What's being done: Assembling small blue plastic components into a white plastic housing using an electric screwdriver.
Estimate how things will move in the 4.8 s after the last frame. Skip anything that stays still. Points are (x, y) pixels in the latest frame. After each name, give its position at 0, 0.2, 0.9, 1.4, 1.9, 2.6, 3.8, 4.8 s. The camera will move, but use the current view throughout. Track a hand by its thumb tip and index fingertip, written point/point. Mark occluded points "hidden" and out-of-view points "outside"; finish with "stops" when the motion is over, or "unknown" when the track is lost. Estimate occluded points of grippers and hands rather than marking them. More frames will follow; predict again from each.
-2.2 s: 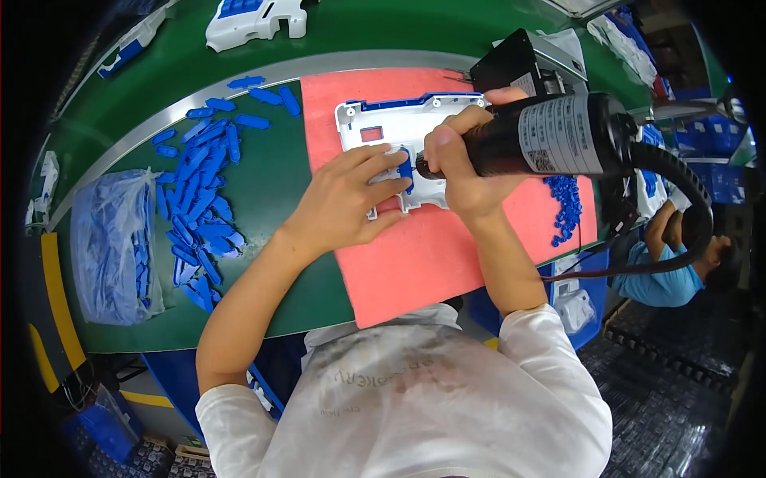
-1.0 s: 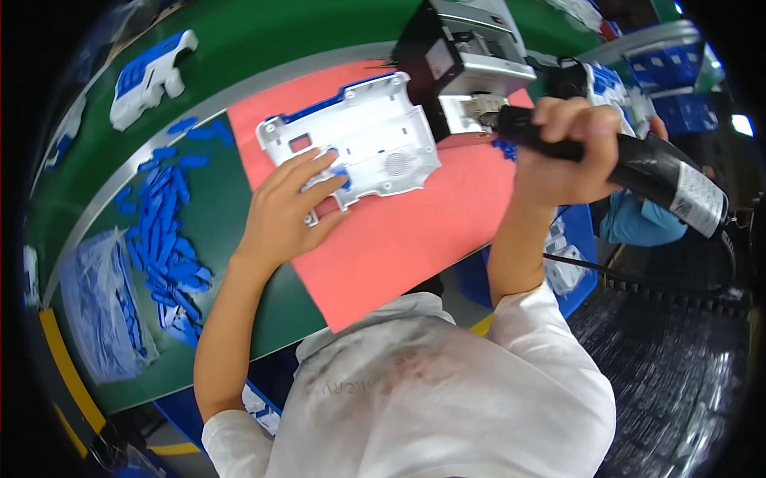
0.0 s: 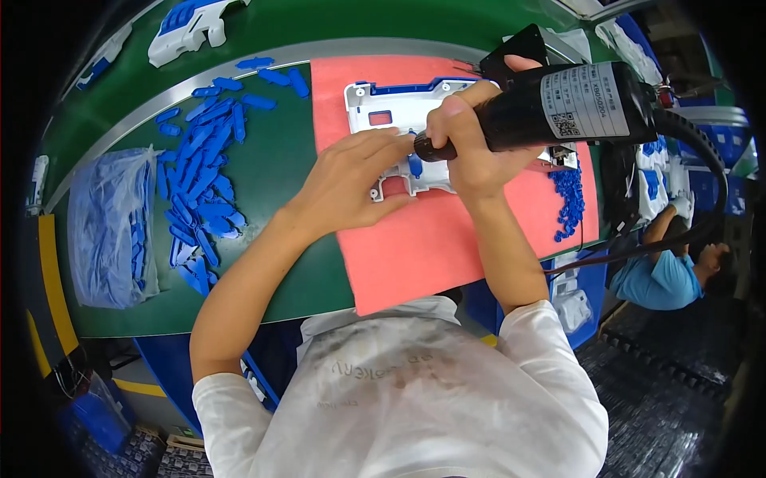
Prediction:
black electric screwdriver: (539, 111) (531, 109) (583, 156) (656, 176) (554, 154) (548, 160) (620, 194) (594, 116)
white plastic housing with blue trim: (416, 129) (415, 130) (433, 126) (446, 134) (424, 129) (423, 127) outside outside
flat blue plastic strip: (414, 160) (413, 162) (425, 159) (421, 160) (416, 152) (415, 151) hidden (195, 14)
left hand: (404, 195)/(411, 146) (405, 197)/(411, 147) (398, 197)/(409, 152) (394, 200)/(404, 153) (407, 200)/(417, 171) (410, 200)/(422, 173) outside/(297, 1) unknown
right hand: (448, 100)/(505, 55) (437, 101)/(493, 58) (515, 125)/(558, 102) (618, 142)/(652, 134) (457, 137)/(514, 90) (456, 144)/(511, 97) (583, 178)/(609, 160) (547, 184)/(555, 180)

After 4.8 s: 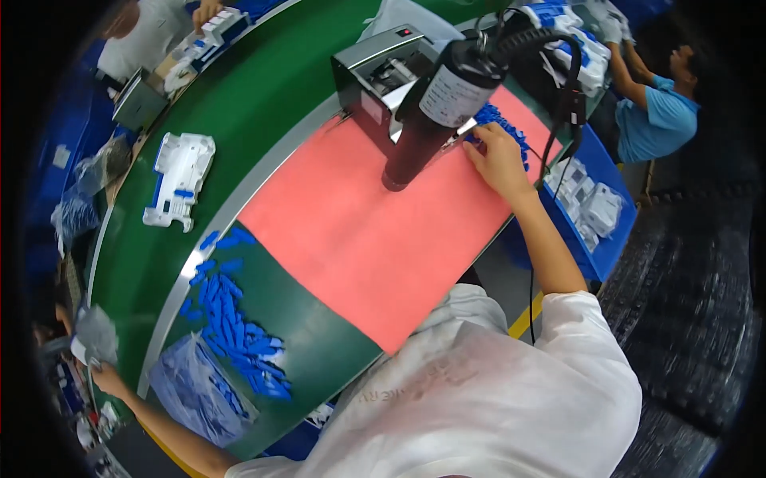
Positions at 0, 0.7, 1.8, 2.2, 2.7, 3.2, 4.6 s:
black electric screwdriver: (440, 110) (440, 110) (440, 110) (440, 110) (408, 63) (488, 57) (406, 97)
white plastic housing with blue trim: (95, 335) (335, 245) (335, 245) (340, 235) (347, 232) (347, 206) (353, 203)
flat blue plastic strip: hidden hidden (333, 262) (347, 262) (347, 261) (347, 234) (353, 231)
left hand: (101, 364)/(97, 361) (268, 293)/(265, 288) (313, 270)/(313, 257) (371, 306)/(354, 274) (360, 294)/(354, 269) (347, 269)/(349, 244) (361, 263)/(355, 242)
right hand: (470, 145)/(474, 135) (349, 256)/(340, 251) (336, 260)/(321, 249) (343, 255)/(336, 243) (371, 141)/(390, 92) (440, 85)/(465, 36) (303, 191)/(302, 132)

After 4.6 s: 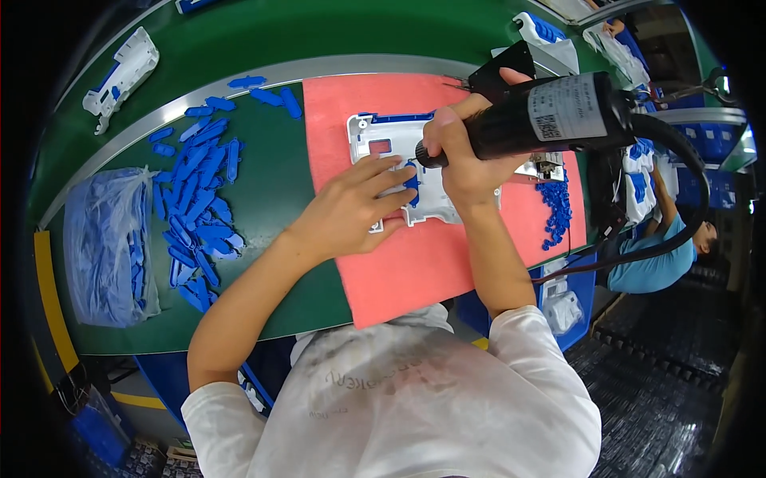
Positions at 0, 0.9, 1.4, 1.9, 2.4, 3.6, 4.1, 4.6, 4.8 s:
black electric screwdriver: (527, 121) (618, 186) (626, 194) (545, 165) (531, 172) (561, 158) (519, 147) (518, 180) (630, 215)
left hand: (394, 221)/(407, 197) (386, 218)/(405, 195) (376, 217)/(399, 194) (389, 220)/(407, 195) (392, 221)/(406, 198) (393, 217)/(415, 172) (396, 218)/(408, 178) (397, 220)/(411, 174) (388, 229)/(408, 189)
right hand: (440, 111)/(501, 69) (562, 145)/(609, 133) (592, 160)/(629, 147) (456, 149)/(518, 100) (445, 156)/(489, 123) (470, 146)/(540, 95) (429, 146)/(484, 98) (430, 158)/(472, 128) (595, 172)/(636, 160)

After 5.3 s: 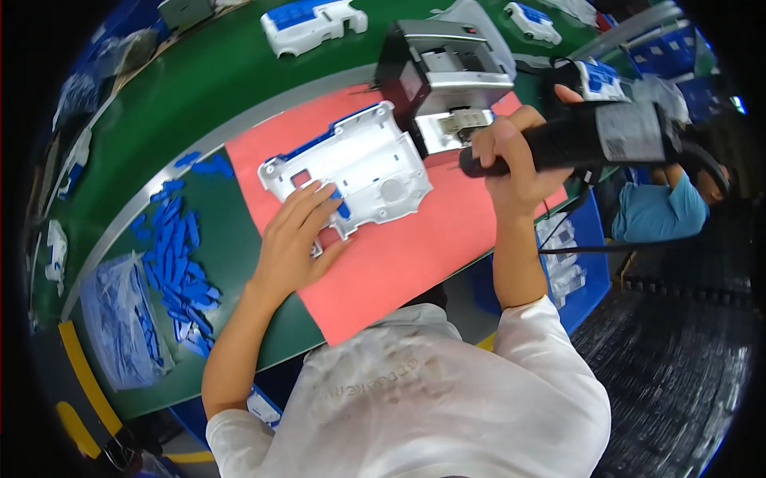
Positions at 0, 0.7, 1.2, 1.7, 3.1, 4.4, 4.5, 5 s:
black electric screwdriver: (569, 140) (574, 121) (434, 150) (426, 172) (412, 210) (473, 99) stops
white plastic housing with blue trim: (349, 173) (347, 172) (334, 178) (333, 178) (336, 179) (292, 23) stops
white plastic housing with blue trim: (311, 24) (311, 24) (311, 24) hidden hidden (163, 95) (165, 96) (137, 65)
flat blue plastic strip: (340, 203) (345, 202) (360, 187) (363, 188) (376, 190) hidden hidden (252, 74)
left hand: (341, 239)/(339, 200) (338, 240)/(336, 202) (346, 241)/(352, 212) (346, 240)/(349, 216) (349, 240)/(342, 223) (225, 55)/(204, 37) (200, 70)/(182, 55) (123, 93)/(110, 59)
right hand: (495, 122)/(553, 80) (505, 108)/(550, 72) (348, 179)/(376, 108) (347, 189)/(367, 126) (349, 215)/(364, 199) (478, 207)/(502, 162) (487, 194)/(518, 152) (477, 163)/(485, 161)

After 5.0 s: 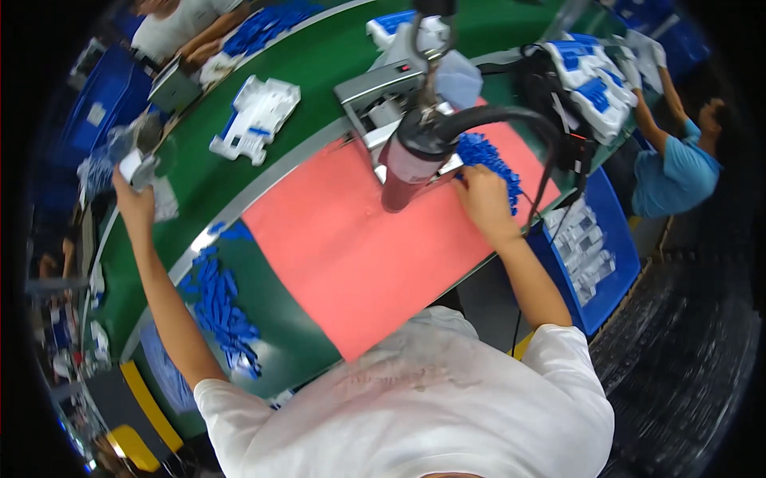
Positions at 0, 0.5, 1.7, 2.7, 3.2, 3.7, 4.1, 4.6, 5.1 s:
black electric screwdriver: (415, 158) (415, 158) (415, 158) (415, 158) (401, 127) (515, 140) (525, 158) (479, 164) (319, 187)
white plastic housing with blue trim: (146, 170) (304, 267) (323, 254) (321, 258) (329, 254) (330, 224) (332, 215) (331, 219) (331, 221)
flat blue plastic strip: hidden hidden (244, 250) (316, 275) (319, 274) (326, 251) (327, 242) stops
small blue plastic button: hidden (403, 269) (322, 274) hidden hidden hidden hidden hidden hidden
left hand: (143, 189)/(120, 166) (282, 298)/(261, 279) (241, 265)/(239, 254) (329, 312)/(321, 283) (329, 305)/(325, 279) (331, 278)/(329, 254) (335, 269)/(329, 247) stops
right hand: (455, 182)/(463, 177) (400, 270)/(389, 259) (354, 294)/(341, 281) (317, 267)/(315, 256) (364, 173)/(379, 137) (445, 137)/(490, 89) (452, 145)/(500, 99) (408, 159)/(454, 99) (283, 205)/(289, 157)

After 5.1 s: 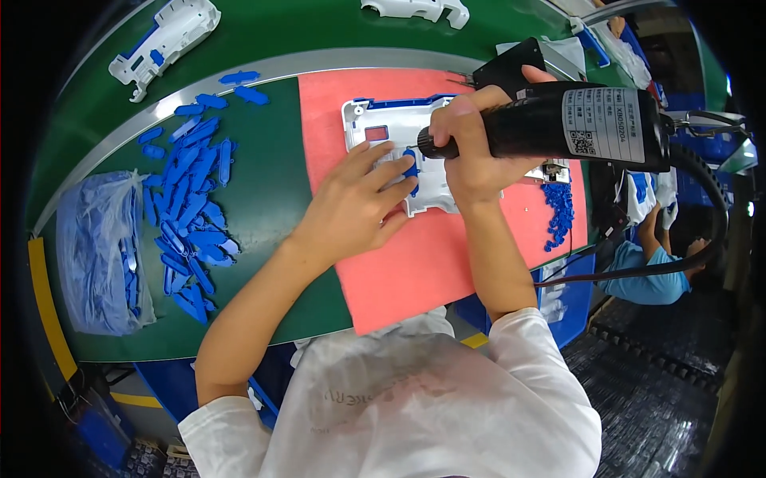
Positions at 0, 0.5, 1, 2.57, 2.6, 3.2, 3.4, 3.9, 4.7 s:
black electric screwdriver: (545, 125) (539, 121) (529, 109) (642, 206) (643, 220) (559, 159) (545, 154) (545, 164) (643, 192)
white plastic housing with blue trim: (413, 152) (413, 152) (415, 150) (441, 153) (441, 153) (418, 150) (417, 149) (417, 148) (425, 147)
white plastic housing with blue trim: (414, 8) (414, 8) (414, 8) (251, 129) (267, 121) (239, 148) stops
flat blue plastic strip: (410, 171) (411, 172) (411, 171) (407, 165) (407, 165) (407, 167) (408, 166) (409, 167) (395, 165)
left hand: (398, 212)/(408, 184) (399, 214)/(409, 185) (398, 211)/(407, 182) (273, 185)/(239, 88) (294, 186)/(276, 89) (396, 216)/(404, 200) (394, 213)/(403, 200) (395, 214)/(404, 202) (381, 211)/(399, 194)
right hand: (451, 99)/(522, 64) (448, 100)/(517, 66) (434, 98)/(487, 67) (597, 165)/(633, 148) (602, 178)/(642, 160) (474, 132)/(542, 96) (462, 132)/(528, 99) (450, 139)/(502, 117) (600, 159)/(638, 148)

